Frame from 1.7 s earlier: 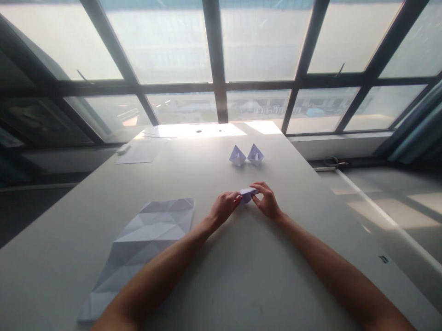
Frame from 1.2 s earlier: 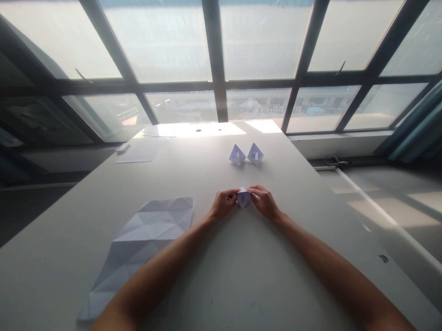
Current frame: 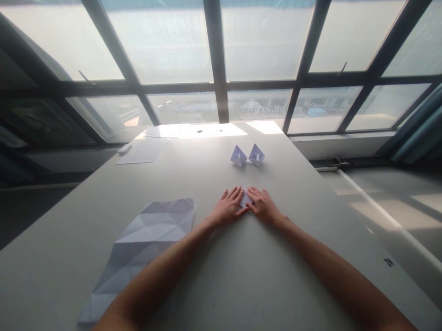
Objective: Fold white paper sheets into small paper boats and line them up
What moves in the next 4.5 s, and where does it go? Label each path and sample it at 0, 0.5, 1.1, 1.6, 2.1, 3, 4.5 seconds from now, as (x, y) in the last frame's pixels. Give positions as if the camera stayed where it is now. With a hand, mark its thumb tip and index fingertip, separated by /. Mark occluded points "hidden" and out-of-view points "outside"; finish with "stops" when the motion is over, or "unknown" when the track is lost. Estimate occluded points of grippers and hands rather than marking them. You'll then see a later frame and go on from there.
white folded paper boat: (245, 200) (249, 197) (244, 202) (246, 207) (246, 209) (244, 198) (234, 189)
left hand: (248, 208)/(245, 190) (249, 209)/(250, 193) (249, 203)/(245, 205) (250, 202)/(243, 209) (247, 199)/(242, 209) (237, 186)/(240, 196) (236, 190)/(238, 189)
right hand: (247, 204)/(244, 191) (250, 199)/(247, 188) (246, 201)/(247, 202) (247, 200)/(251, 207) (248, 197)/(252, 205) (255, 190)/(254, 197) (248, 200)/(248, 200)

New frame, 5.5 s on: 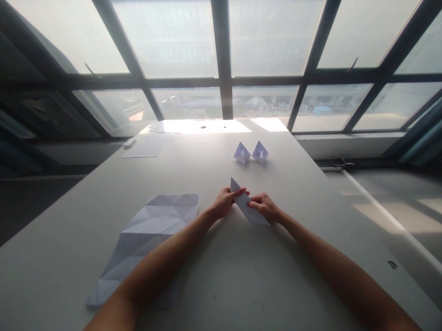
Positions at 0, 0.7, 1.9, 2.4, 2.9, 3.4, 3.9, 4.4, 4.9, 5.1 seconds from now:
white folded paper boat: (247, 204) (247, 197) (240, 193) (243, 192) (237, 183) (242, 190) (245, 194) (249, 195) stops
left hand: (244, 190)/(247, 193) (244, 190)/(247, 194) (240, 185)/(241, 187) (235, 181)/(240, 184) (235, 182)/(238, 183) (239, 186)/(243, 189) (248, 192)/(249, 188) (251, 199)/(252, 185) (244, 199)/(249, 198) (246, 201)/(248, 199)
right hand: (248, 204)/(253, 210) (248, 199)/(249, 206) (245, 208)/(249, 214) (248, 207)/(252, 212) (251, 193)/(251, 205) (259, 186)/(254, 194) (251, 193)/(250, 199) (251, 194)/(253, 201) (257, 191)/(262, 199) (251, 196)/(252, 199)

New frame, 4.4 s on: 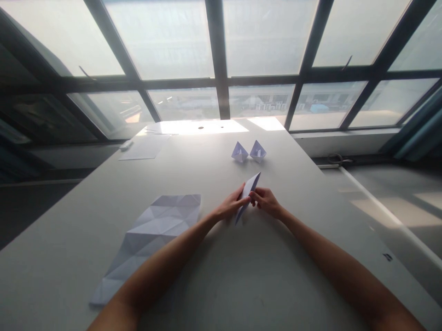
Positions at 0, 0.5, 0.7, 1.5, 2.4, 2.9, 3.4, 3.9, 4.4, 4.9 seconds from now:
white folded paper boat: (248, 194) (248, 196) (247, 197) (249, 195) (247, 199) (247, 194) (246, 194) (244, 193) (221, 158) (220, 155)
left hand: (250, 198)/(251, 184) (243, 198)/(248, 197) (246, 200)/(248, 199) (245, 200)/(248, 198) (244, 198)/(246, 199) (236, 188)/(237, 180) unknown
right hand: (250, 193)/(252, 200) (256, 190)/(261, 198) (250, 195)/(251, 198) (255, 195)/(255, 192) (251, 195)/(253, 191) (256, 191)/(255, 187) (253, 188)/(257, 194) (251, 192)/(253, 197) (225, 156)/(227, 159) (223, 155)/(224, 156)

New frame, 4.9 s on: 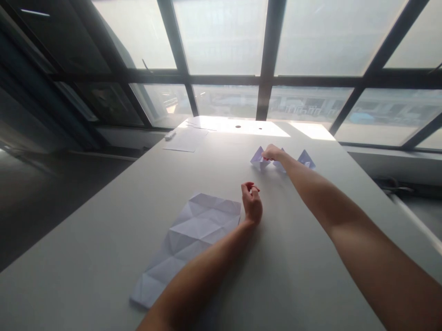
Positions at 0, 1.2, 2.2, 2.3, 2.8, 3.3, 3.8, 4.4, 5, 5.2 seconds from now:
creased white paper sheet: (195, 240) (194, 251) (292, 236) stops
left hand: (252, 188)/(253, 186) (203, 240)/(211, 221) (283, 216)/(279, 198) (281, 215)/(277, 196) (279, 213)/(276, 195) (278, 212)/(275, 194) unknown
right hand: (263, 159)/(265, 160) (275, 181)/(278, 190) (297, 215)/(294, 200) (298, 214)/(295, 199) (308, 213)/(303, 199) stops

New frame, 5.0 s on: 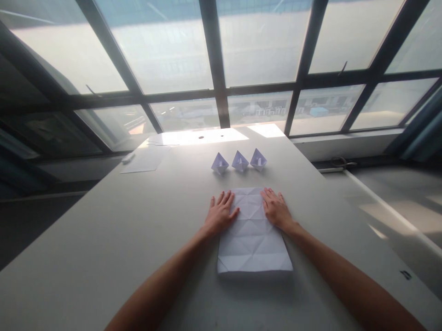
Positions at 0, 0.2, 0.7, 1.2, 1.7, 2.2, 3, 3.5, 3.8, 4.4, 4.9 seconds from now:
creased white paper sheet: (251, 226) (251, 226) (251, 226) (251, 223) (247, 215) (249, 211) (250, 220) stops

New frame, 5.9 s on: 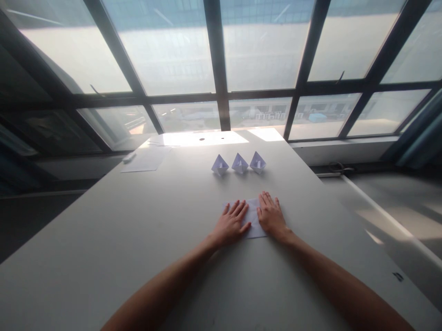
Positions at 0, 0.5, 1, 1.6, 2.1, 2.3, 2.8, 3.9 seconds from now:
right hand: (259, 208)/(259, 195) (250, 216)/(247, 202) (255, 211)/(255, 198) (259, 208)/(256, 195) (251, 214)/(249, 201) (253, 213)/(251, 200) (259, 208)/(260, 196) (273, 192)/(263, 193)

